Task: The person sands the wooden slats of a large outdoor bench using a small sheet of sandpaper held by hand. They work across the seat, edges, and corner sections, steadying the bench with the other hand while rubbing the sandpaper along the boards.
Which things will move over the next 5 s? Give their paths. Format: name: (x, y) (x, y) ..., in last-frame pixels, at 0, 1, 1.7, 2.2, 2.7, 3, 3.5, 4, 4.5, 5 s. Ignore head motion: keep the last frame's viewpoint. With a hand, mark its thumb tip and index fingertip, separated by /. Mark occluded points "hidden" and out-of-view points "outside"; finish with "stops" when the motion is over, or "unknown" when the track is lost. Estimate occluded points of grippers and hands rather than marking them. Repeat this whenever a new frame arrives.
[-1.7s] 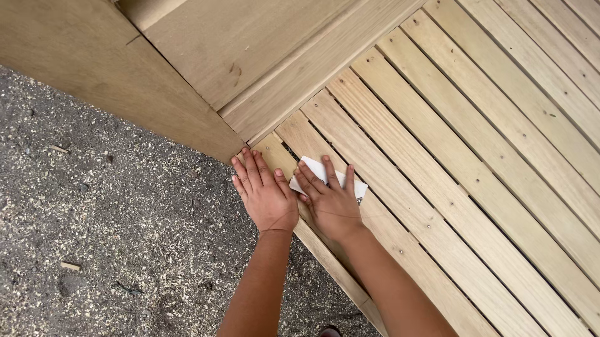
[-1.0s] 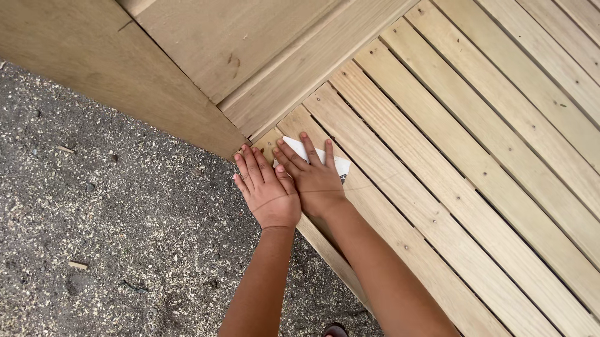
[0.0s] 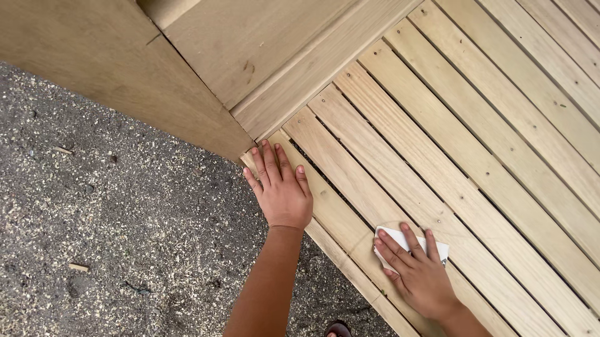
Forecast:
small white-backed sandpaper sheet: (411, 252) (378, 205) (419, 254) (334, 173) (345, 206) (326, 188) (357, 179) (368, 216) (339, 177) (320, 161)
left hand: (297, 166)/(273, 145) (293, 167)/(268, 146) (292, 166)/(269, 147) (290, 165)/(267, 145) (292, 166)/(270, 146) (290, 164)/(268, 143) (293, 168)/(273, 147) (296, 171)/(279, 148) (300, 172)/(281, 148) (295, 167)/(257, 152)
right hand: (380, 264)/(369, 233) (345, 218)/(336, 191) (385, 267)/(381, 234) (304, 187)/(296, 158) (318, 223)/(304, 202) (305, 209)/(296, 190) (323, 185)/(319, 157) (331, 218)/(330, 187) (305, 174)/(309, 143) (291, 166)/(287, 132)

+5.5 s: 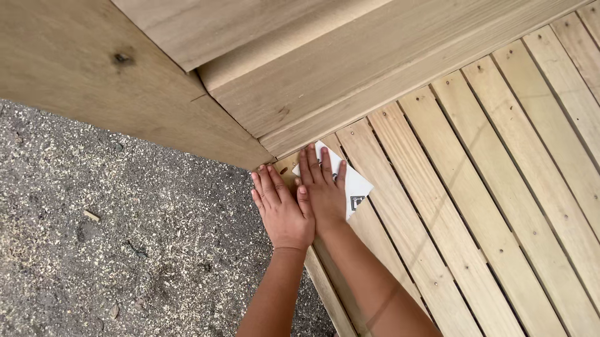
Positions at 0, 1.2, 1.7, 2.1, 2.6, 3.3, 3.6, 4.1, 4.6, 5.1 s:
small white-backed sandpaper sheet: (334, 181) (331, 183) (323, 178) (319, 190) (339, 205) (329, 182) (320, 175) (317, 187) (338, 199) (362, 212)
left hand: (301, 185)/(267, 167) (306, 185)/(303, 170) (293, 186)/(282, 162) (288, 182)/(272, 165) (286, 180)/(272, 161) (287, 182)/(271, 163) (284, 182)/(268, 164) (283, 182)/(269, 166) (285, 181)/(270, 164) (288, 181)/(269, 161)
right hand: (298, 169)/(307, 134) (337, 224)/(318, 198) (316, 204)/(303, 177) (310, 219)/(299, 181) (314, 222)/(309, 186) (311, 207)/(307, 170) (301, 198)/(300, 162) (313, 223)/(297, 189) (328, 225)/(317, 193) (341, 230)/(333, 195)

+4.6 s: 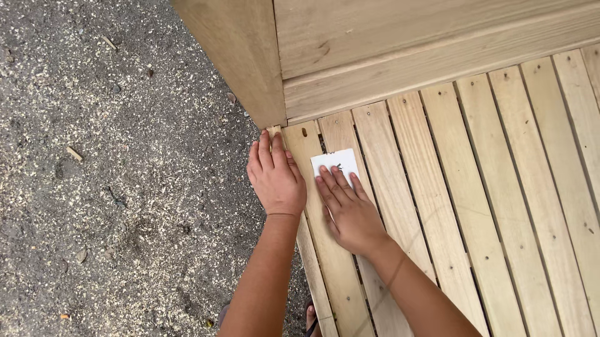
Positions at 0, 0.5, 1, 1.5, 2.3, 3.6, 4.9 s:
small white-backed sandpaper sheet: (337, 182) (359, 198) (364, 198) (372, 202) (349, 147) (400, 231) (381, 155)
left hand: (289, 152)/(276, 131) (291, 153)/(277, 128) (301, 153)/(276, 129) (303, 154)/(281, 130) (303, 154)/(284, 133) (314, 156)/(301, 134) (306, 153)/(295, 136)
right hand: (322, 205)/(317, 172) (334, 212)/(334, 176) (337, 214)/(337, 179) (345, 218)/(355, 181) (323, 164)/(335, 130) (373, 250)/(380, 213) (348, 173)/(347, 142)

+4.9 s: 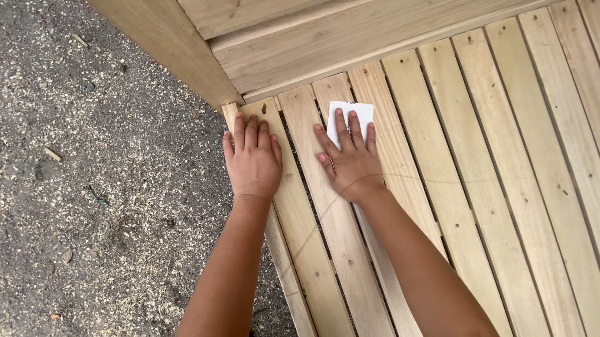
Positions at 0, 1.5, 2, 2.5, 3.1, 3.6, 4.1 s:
small white-backed sandpaper sheet: (350, 131) (352, 116) (376, 219) (352, 153) (352, 116) (384, 221) (353, 143)
left hand: (274, 134)/(262, 118) (276, 146)/(262, 128) stops
right hand: (317, 152)/(316, 120) (308, 127)/(318, 90) (356, 243)/(350, 213) (330, 178)/(327, 146) (313, 130)/(318, 97) (360, 245)/(355, 213) (325, 167)/(327, 131)

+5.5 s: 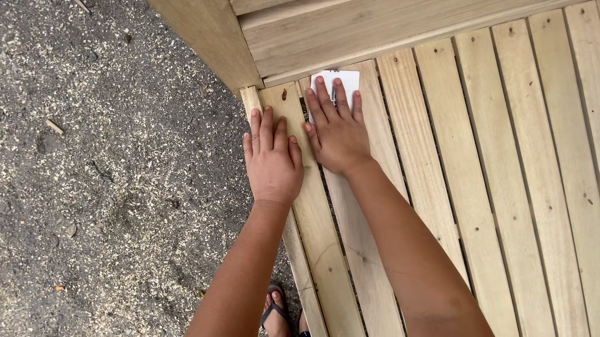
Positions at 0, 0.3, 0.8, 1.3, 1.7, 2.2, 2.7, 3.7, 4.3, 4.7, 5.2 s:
small white-backed sandpaper sheet: (335, 100) (351, 190) (332, 107) (332, 233) (303, 137) (318, 131) (405, 223) (397, 163) (431, 239) (400, 99) (420, 204)
left hand: (292, 137)/(281, 117) (286, 135)/(274, 111) (283, 134)/(269, 109) (279, 135)/(265, 111) (282, 134)/(267, 110) (288, 136)/(271, 111) (297, 139)/(286, 111) (346, 147)/(318, 116) (343, 146)/(333, 116) stops
right hand: (302, 122)/(307, 86) (326, 220)/(323, 185) (295, 130)/(300, 95) (313, 263)/(302, 230) (278, 177)/(278, 130) (291, 155)/(288, 120) (378, 241)/(375, 208) (372, 183)/(372, 150) (407, 256)/(406, 222) (367, 117)/(370, 85) (402, 232)/(396, 201)

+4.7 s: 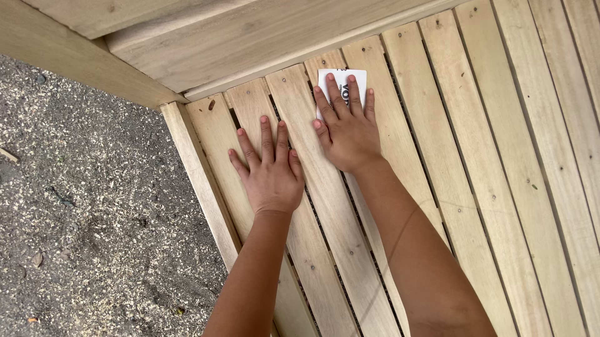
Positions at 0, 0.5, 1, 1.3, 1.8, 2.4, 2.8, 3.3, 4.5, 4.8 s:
small white-backed sandpaper sheet: (342, 99) (375, 203) (350, 142) (379, 218) (349, 136) (336, 99) (384, 235) (341, 119) (353, 146) (342, 115)
right hand: (310, 120)/(312, 87) (359, 233)/(351, 201) (324, 173)/(324, 137) (358, 245)/(358, 210) (327, 168)/(325, 134) (310, 123)/(313, 87) (364, 265)/(360, 229) (320, 149)/(323, 113) (328, 168)/(324, 137) (316, 142)/(324, 104)

